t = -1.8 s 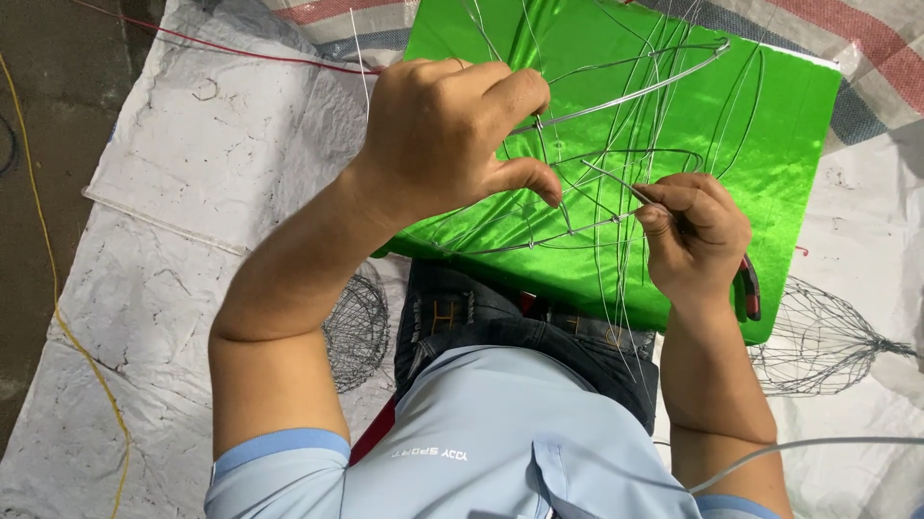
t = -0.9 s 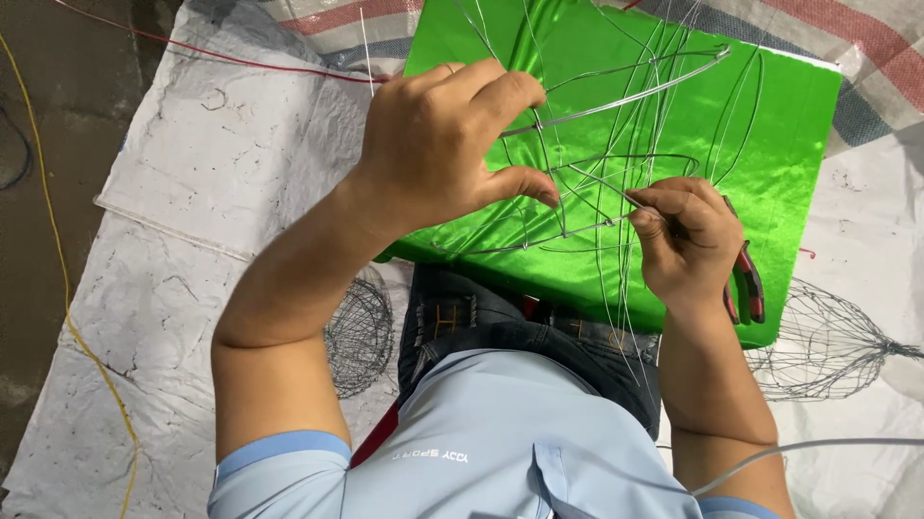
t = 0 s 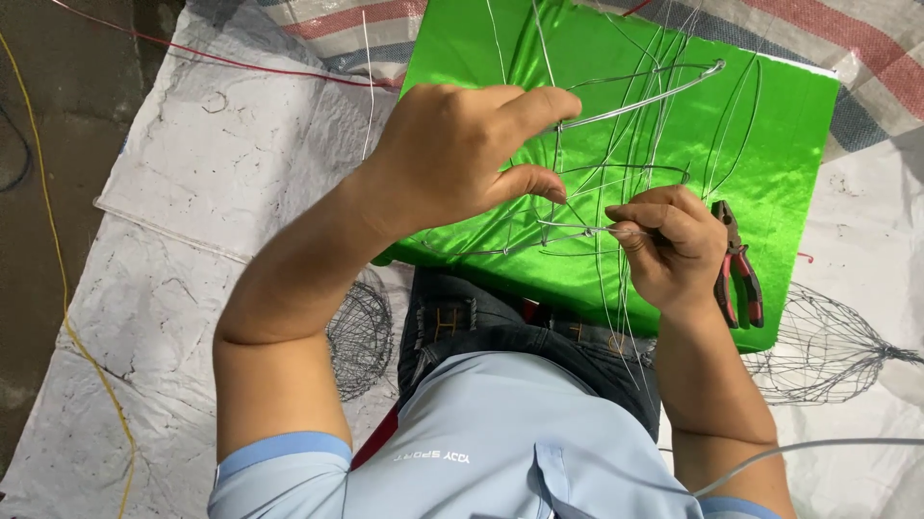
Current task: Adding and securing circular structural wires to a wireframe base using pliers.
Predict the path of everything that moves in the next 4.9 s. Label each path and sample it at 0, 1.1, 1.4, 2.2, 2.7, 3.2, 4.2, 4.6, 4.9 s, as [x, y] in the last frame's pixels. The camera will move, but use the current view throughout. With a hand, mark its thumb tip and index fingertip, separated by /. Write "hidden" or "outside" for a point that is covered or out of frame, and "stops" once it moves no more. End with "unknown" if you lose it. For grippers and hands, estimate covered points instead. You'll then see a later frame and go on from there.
round wire frame: [577, 161] [590, 201] [600, 205] [607, 201] [565, 195] [550, 203] stops
short piece of wire: [603, 228] hidden hidden hidden hidden hidden [552, 152] [561, 163] [586, 165]
left hand: [572, 203]/[568, 107] [419, 157]/[418, 90] [358, 68]/[361, 64] [506, 140]/[507, 90] [456, 127]/[482, 122] [472, 149]/[480, 138] [493, 129]/[497, 132] stops
right hand: [616, 223]/[615, 212] [715, 234]/[712, 261] [744, 201]/[724, 196] [703, 191]/[701, 173] [659, 169]/[650, 154] [655, 172]/[639, 162] [564, 159]/[553, 145] [579, 169]/[565, 155] [643, 189]/[625, 173]

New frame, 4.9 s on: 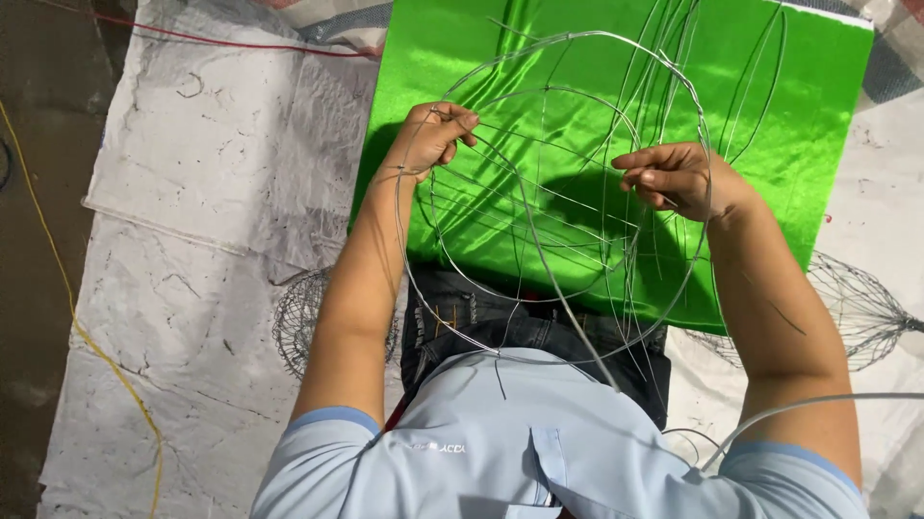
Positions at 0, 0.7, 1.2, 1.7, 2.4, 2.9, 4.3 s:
round wire frame: [546, 196] [550, 192] [544, 197] [541, 202] [537, 205] [527, 214] [540, 215]
short piece of wire: [577, 154] [584, 176] [576, 169] [582, 174] [579, 179] [566, 173] [544, 144]
left hand: [478, 117]/[473, 118] [474, 130]/[476, 115] [462, 107]/[471, 125] [464, 120]/[468, 127] [462, 113]/[467, 122] [463, 99]/[460, 107] [482, 107]/[479, 104]
right hand: [641, 180]/[622, 161] [638, 183]/[638, 193] [631, 188]/[634, 194] [645, 206]/[634, 197] [632, 208]/[631, 201] [607, 202]/[602, 195] [566, 149]/[553, 148]

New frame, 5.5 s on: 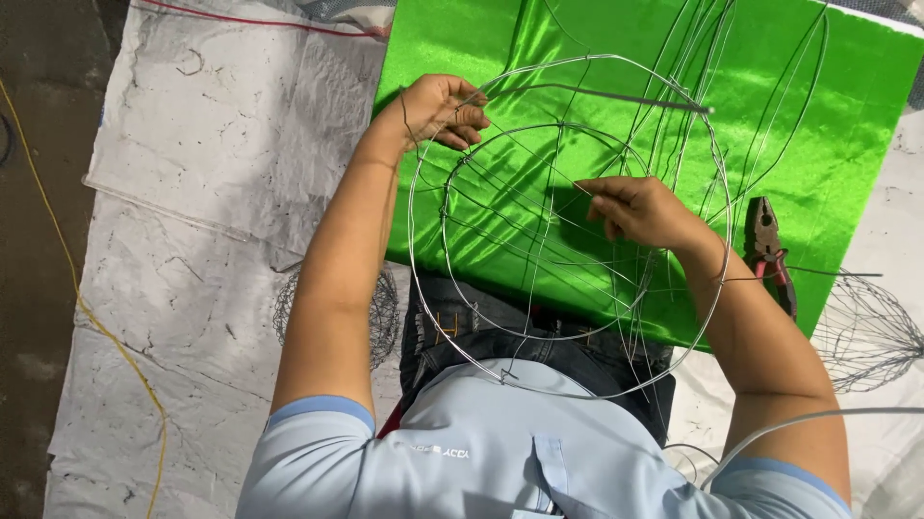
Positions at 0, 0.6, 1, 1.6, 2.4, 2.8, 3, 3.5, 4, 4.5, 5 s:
short piece of wire: [566, 176] [575, 194] [571, 195] [592, 200] [588, 203] [588, 204] [588, 205] [588, 214] [589, 202] stops
left hand: [485, 116]/[485, 101] [479, 117]/[489, 116] [477, 135]/[477, 133] [468, 134]/[468, 131] [462, 140]/[465, 139] [461, 137]/[466, 139] [464, 143]/[465, 141] [464, 144]/[464, 143] [463, 144]/[466, 145] [447, 114]/[467, 147] [468, 152]/[467, 153]
right hand: [596, 205]/[577, 186] [610, 210]/[593, 199] [618, 228]/[599, 208] [653, 225]/[656, 229] [656, 229]/[653, 221] [660, 230]/[657, 222] [662, 232]/[658, 223] [650, 245]/[651, 230] [659, 233]/[657, 229] [665, 230]/[665, 234] [661, 228]/[660, 225]

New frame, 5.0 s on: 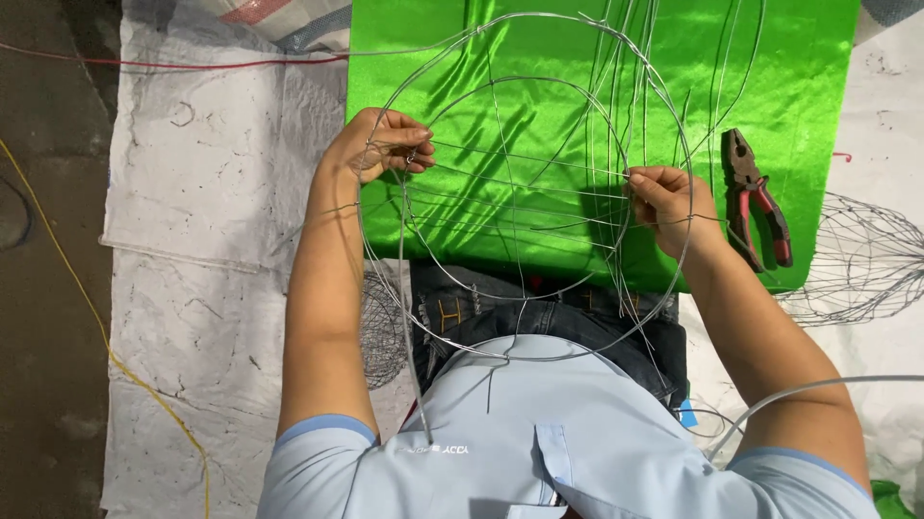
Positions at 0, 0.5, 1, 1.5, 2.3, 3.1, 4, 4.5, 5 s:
round wire frame: [520, 187] [524, 190] [531, 189] [534, 186] [538, 188] [515, 177] stops
short piece of wire: [556, 163] [558, 164] [561, 165] [568, 163] [574, 156] [616, 118] outside outside [711, 274]
left hand: [428, 132]/[429, 135] [432, 131]/[432, 134] [431, 130]/[431, 129] [436, 126]/[436, 128] [438, 127]/[438, 125] [428, 98]/[432, 99] [539, 432]/[546, 398] [830, 372]/[857, 375] [717, 265]/[735, 262]
right hand: [630, 177]/[630, 175] [636, 181]/[632, 181] [639, 177]/[635, 190] [645, 181]/[643, 189] [660, 172]/[651, 172] [666, 127]/[666, 131] outside outside [753, 212]/[787, 198]

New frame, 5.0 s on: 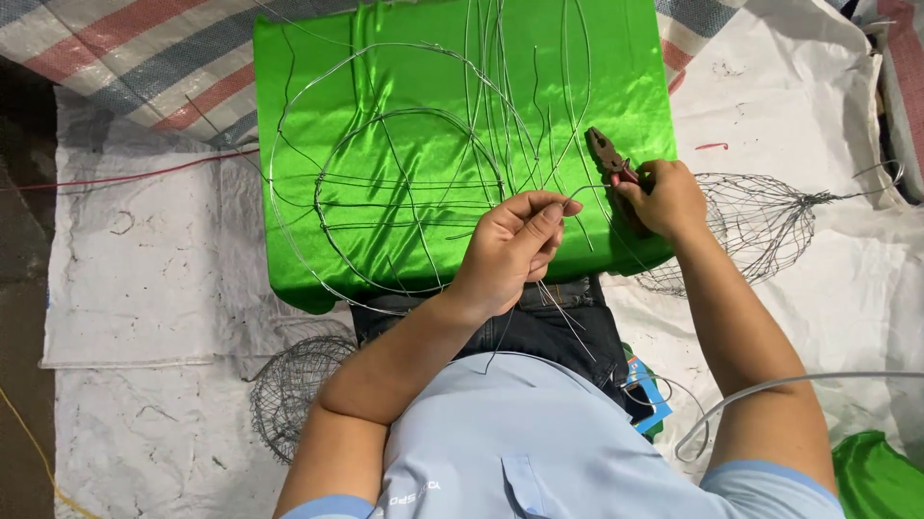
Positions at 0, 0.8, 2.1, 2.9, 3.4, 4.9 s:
short piece of wire: [556, 216] [549, 229] [532, 264] [531, 312] [544, 300] [555, 290]
red-handled pliers: [618, 173] [661, 211] [607, 282] [609, 339] [637, 323] [623, 267]
left hand: [555, 207]/[572, 203] [559, 222]/[578, 211] [530, 275]/[535, 262] [536, 313]/[536, 312] [541, 308]/[548, 306] [554, 304]/[557, 291]
right hand: [622, 185]/[647, 170] [675, 262]/[632, 208] [618, 338]/[596, 280] [636, 391]/[617, 377] [653, 369]/[616, 318] [643, 272]/[617, 252]

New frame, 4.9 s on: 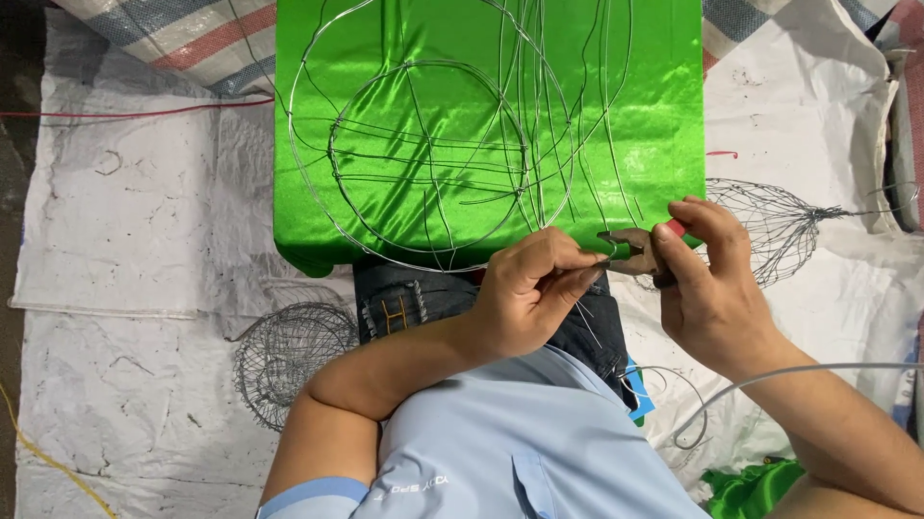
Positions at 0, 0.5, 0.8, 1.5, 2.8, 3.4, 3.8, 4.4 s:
short piece of wire: [589, 265] [589, 272] [588, 280] [586, 283] [579, 285] [574, 296] [569, 268] [579, 276]
red-handled pliers: [657, 249] [652, 255] [654, 258] [654, 264] [658, 263] [648, 279] [673, 246] [646, 260]
left hand: [592, 277]/[595, 264] [590, 279]/[595, 274] [589, 287]/[605, 273] [575, 283]/[604, 276] [574, 288]/[586, 286] [575, 303]/[586, 298] [575, 279]/[575, 272] [579, 289]/[591, 277]
right hand: [677, 257]/[660, 231] [689, 261]/[660, 237] [675, 250]/[654, 241] [680, 251]/[654, 249] [690, 251]/[656, 250] [703, 266]/[649, 264] [690, 268]/[676, 216] [680, 258]/[645, 242]

